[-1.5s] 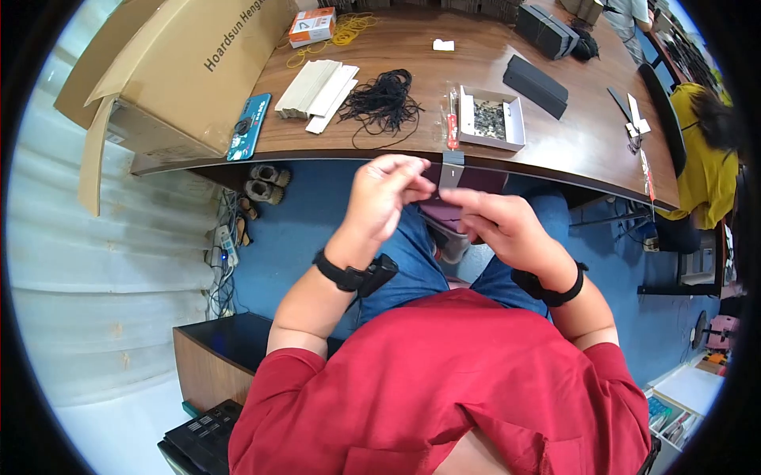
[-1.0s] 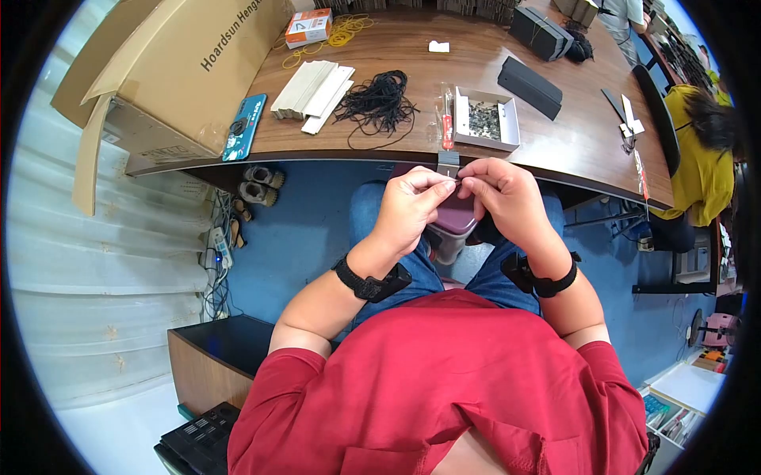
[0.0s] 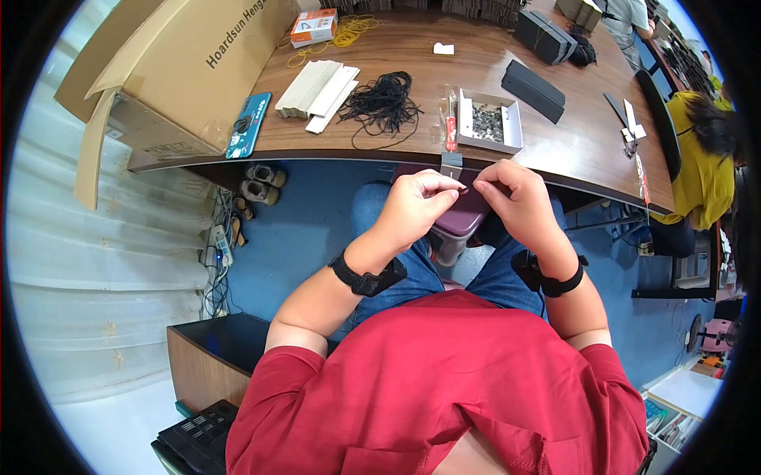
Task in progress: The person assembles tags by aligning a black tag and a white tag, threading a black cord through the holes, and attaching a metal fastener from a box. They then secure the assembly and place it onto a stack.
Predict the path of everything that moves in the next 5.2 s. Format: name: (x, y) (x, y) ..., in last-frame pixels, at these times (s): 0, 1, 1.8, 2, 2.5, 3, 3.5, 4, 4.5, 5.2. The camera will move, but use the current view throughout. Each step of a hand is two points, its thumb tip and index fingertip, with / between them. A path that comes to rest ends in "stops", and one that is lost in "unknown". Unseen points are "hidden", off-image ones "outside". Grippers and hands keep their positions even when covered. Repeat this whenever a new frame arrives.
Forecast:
black cord: (466, 189) (459, 202) (472, 203) (464, 199) (466, 201) (463, 188) (464, 194) (476, 198) (468, 195) (448, 195)
left hand: (458, 193)/(464, 191) (464, 209)/(466, 204) (466, 206)/(468, 204) (470, 203)/(469, 200) (462, 197)/(463, 198) (453, 188)/(458, 188) (457, 196)/(462, 193) (468, 202)/(471, 197) (458, 198)/(461, 193) (435, 194)/(438, 192)
right hand: (479, 188)/(482, 181) (474, 201)/(477, 195) (477, 198)/(481, 215) (478, 195)/(478, 207) (469, 203)/(473, 200) (473, 196)/(473, 187) (473, 199)/(477, 194) (486, 200)/(486, 198) (483, 199)/(482, 194) (461, 201)/(459, 199)

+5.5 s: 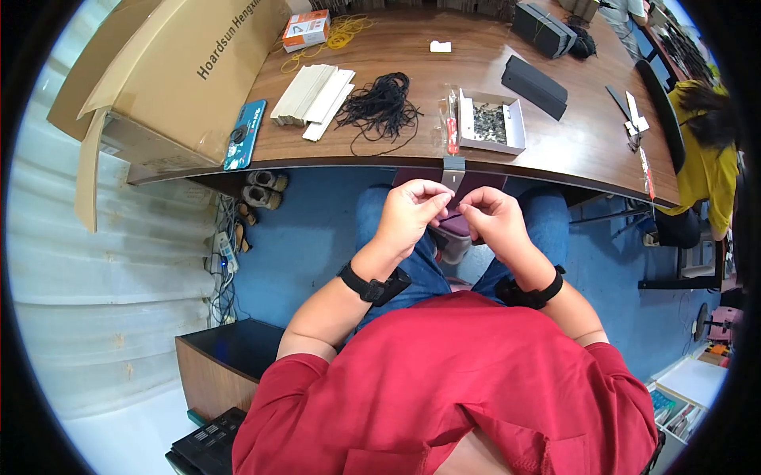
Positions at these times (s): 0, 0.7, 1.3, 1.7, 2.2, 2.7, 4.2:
white paper tag: (452, 179) (452, 179) (449, 178) (447, 180) (444, 182) (443, 194) (439, 210)
black cord: (452, 213) (452, 191) (452, 187) (452, 188) (451, 190) (441, 210) (432, 214)
left hand: (446, 195)/(449, 191) (448, 190)/(451, 188) (451, 191)/(456, 189) (450, 192)/(456, 192) (450, 192)/(456, 192) (439, 206)/(445, 207) (429, 210)/(438, 211)
right hand: (462, 207)/(462, 208) (458, 196)/(457, 199) (461, 184)/(462, 172) (462, 183)/(461, 174) (459, 188)/(462, 180) (454, 198)/(459, 192) (440, 221)/(431, 201)

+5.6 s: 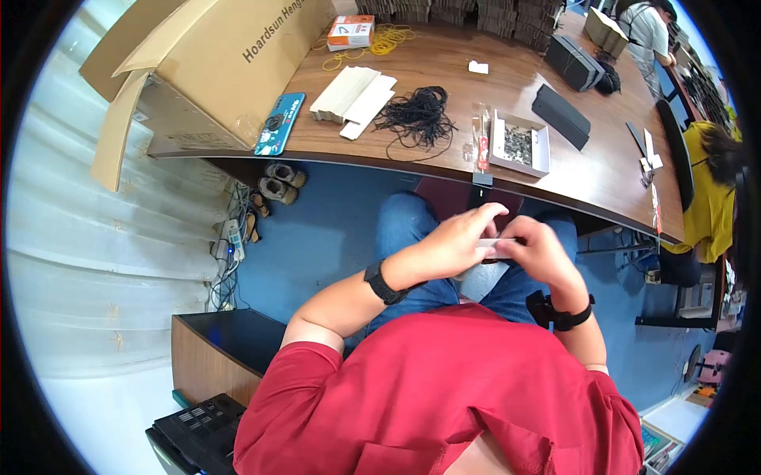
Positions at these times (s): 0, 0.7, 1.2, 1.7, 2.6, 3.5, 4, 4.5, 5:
white paper tag: (495, 243) (640, 169) stops
white paper tag: (367, 115) (366, 100) (359, 109) (360, 121) (477, 220) (486, 194) stops
black cord: (505, 240) (644, 205) stops
black cord: hidden hidden hidden hidden hidden (436, 152) (487, 187) (478, 210) (485, 194)
left hand: (490, 243)/(501, 207) (352, 130)/(344, 129) (333, 121)/(329, 116) (331, 139)/(330, 132) (462, 218)/(464, 206) (430, 173)/(429, 167) (476, 233)/(476, 233) (469, 185)/(477, 189) (483, 193)/(486, 193)
right hand: (502, 246)/(505, 242) (556, 176)/(564, 152) (507, 189)/(504, 177) (497, 200)/(493, 194) (480, 222)/(481, 223) (503, 175)/(506, 169) (489, 195)/(474, 206) (476, 230)/(476, 227) (522, 153)/(521, 151)

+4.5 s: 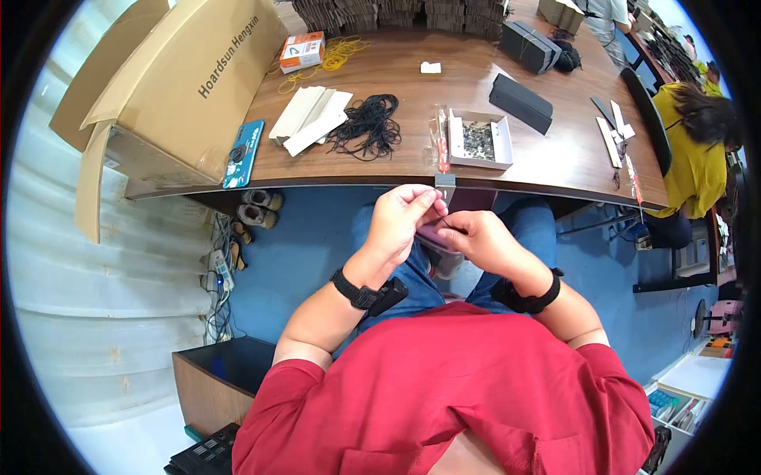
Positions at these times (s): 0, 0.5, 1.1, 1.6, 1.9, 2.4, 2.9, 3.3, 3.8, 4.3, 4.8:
black cord: (441, 214) (445, 197) (448, 188) (448, 192) (446, 196) (442, 197) (401, 208) (397, 219) (420, 235) (445, 212) (448, 209)
small metal fastener: hidden hidden (454, 188) (451, 192) (446, 196) (439, 195) hidden hidden hidden hidden hidden
left hand: (428, 191)/(437, 193) (442, 196)/(447, 196) (437, 196)/(439, 189) (441, 201)/(443, 194) (440, 204)/(443, 199) (436, 196)/(437, 196) (369, 161)/(377, 161) (340, 159)/(345, 159) (395, 189)/(397, 190) (440, 210)/(443, 212) (439, 206)/(440, 209)
right hand: (441, 234)/(442, 231) (482, 148)/(481, 147) (458, 186)/(458, 191) (454, 197)/(456, 202) (451, 202)/(453, 201) (448, 214)/(440, 198) (438, 242)/(424, 214) (437, 250)/(432, 253) (457, 254)/(441, 246) (451, 216)/(456, 211) (459, 212)/(464, 204)

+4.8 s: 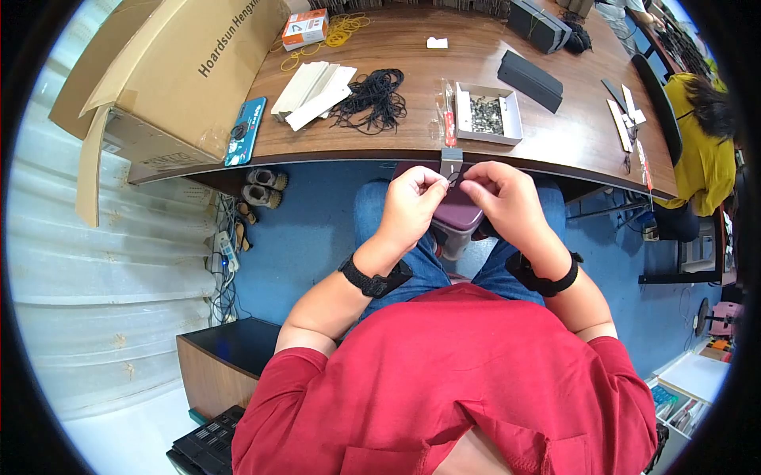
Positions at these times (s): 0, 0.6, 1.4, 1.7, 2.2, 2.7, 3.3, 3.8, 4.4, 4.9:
left hand: (446, 180)/(447, 184) (450, 183)/(449, 186) (453, 186)/(455, 181) (441, 178)/(447, 183) (456, 202)/(458, 197) (460, 200)/(461, 195) (453, 190)/(455, 188) (448, 182)/(456, 183) (453, 190)/(455, 186) (457, 191)/(458, 187)
right hand: (467, 186)/(471, 179) (468, 185)/(468, 173) (472, 187)/(473, 179) (475, 191)/(479, 189) (465, 197)/(465, 189) (473, 191)/(471, 201) (458, 198)/(461, 192) (468, 187)/(470, 183) (473, 191)/(479, 188) (480, 191)/(477, 178)

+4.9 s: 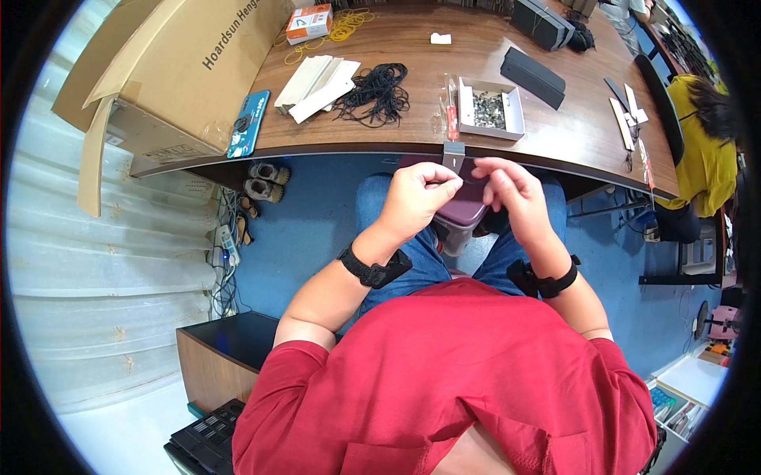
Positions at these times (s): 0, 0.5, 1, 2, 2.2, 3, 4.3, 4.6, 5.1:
white paper tag: (452, 164) (452, 164) (452, 164) (448, 160) (446, 164) (447, 178) (445, 212) (445, 182) (458, 208)
black cord: (467, 182) (450, 188) (455, 175) (453, 177) (454, 177) (447, 186) (438, 194) (440, 192) (472, 186)
left hand: (459, 184)/(460, 179) (435, 181)/(433, 182) (443, 173)/(440, 176) (452, 182)/(453, 181) (451, 182)/(452, 180) (444, 188)/(445, 187) (431, 181)/(438, 186) (433, 187)/(445, 191) (457, 208)/(466, 189)
right hand: (481, 184)/(478, 171) (482, 196)/(482, 184) (469, 173)/(470, 174) (463, 171)/(460, 156) (461, 173)/(460, 155) (455, 184)/(457, 175) (450, 205)/(430, 179) (442, 199)/(440, 184) (473, 180)/(470, 189)

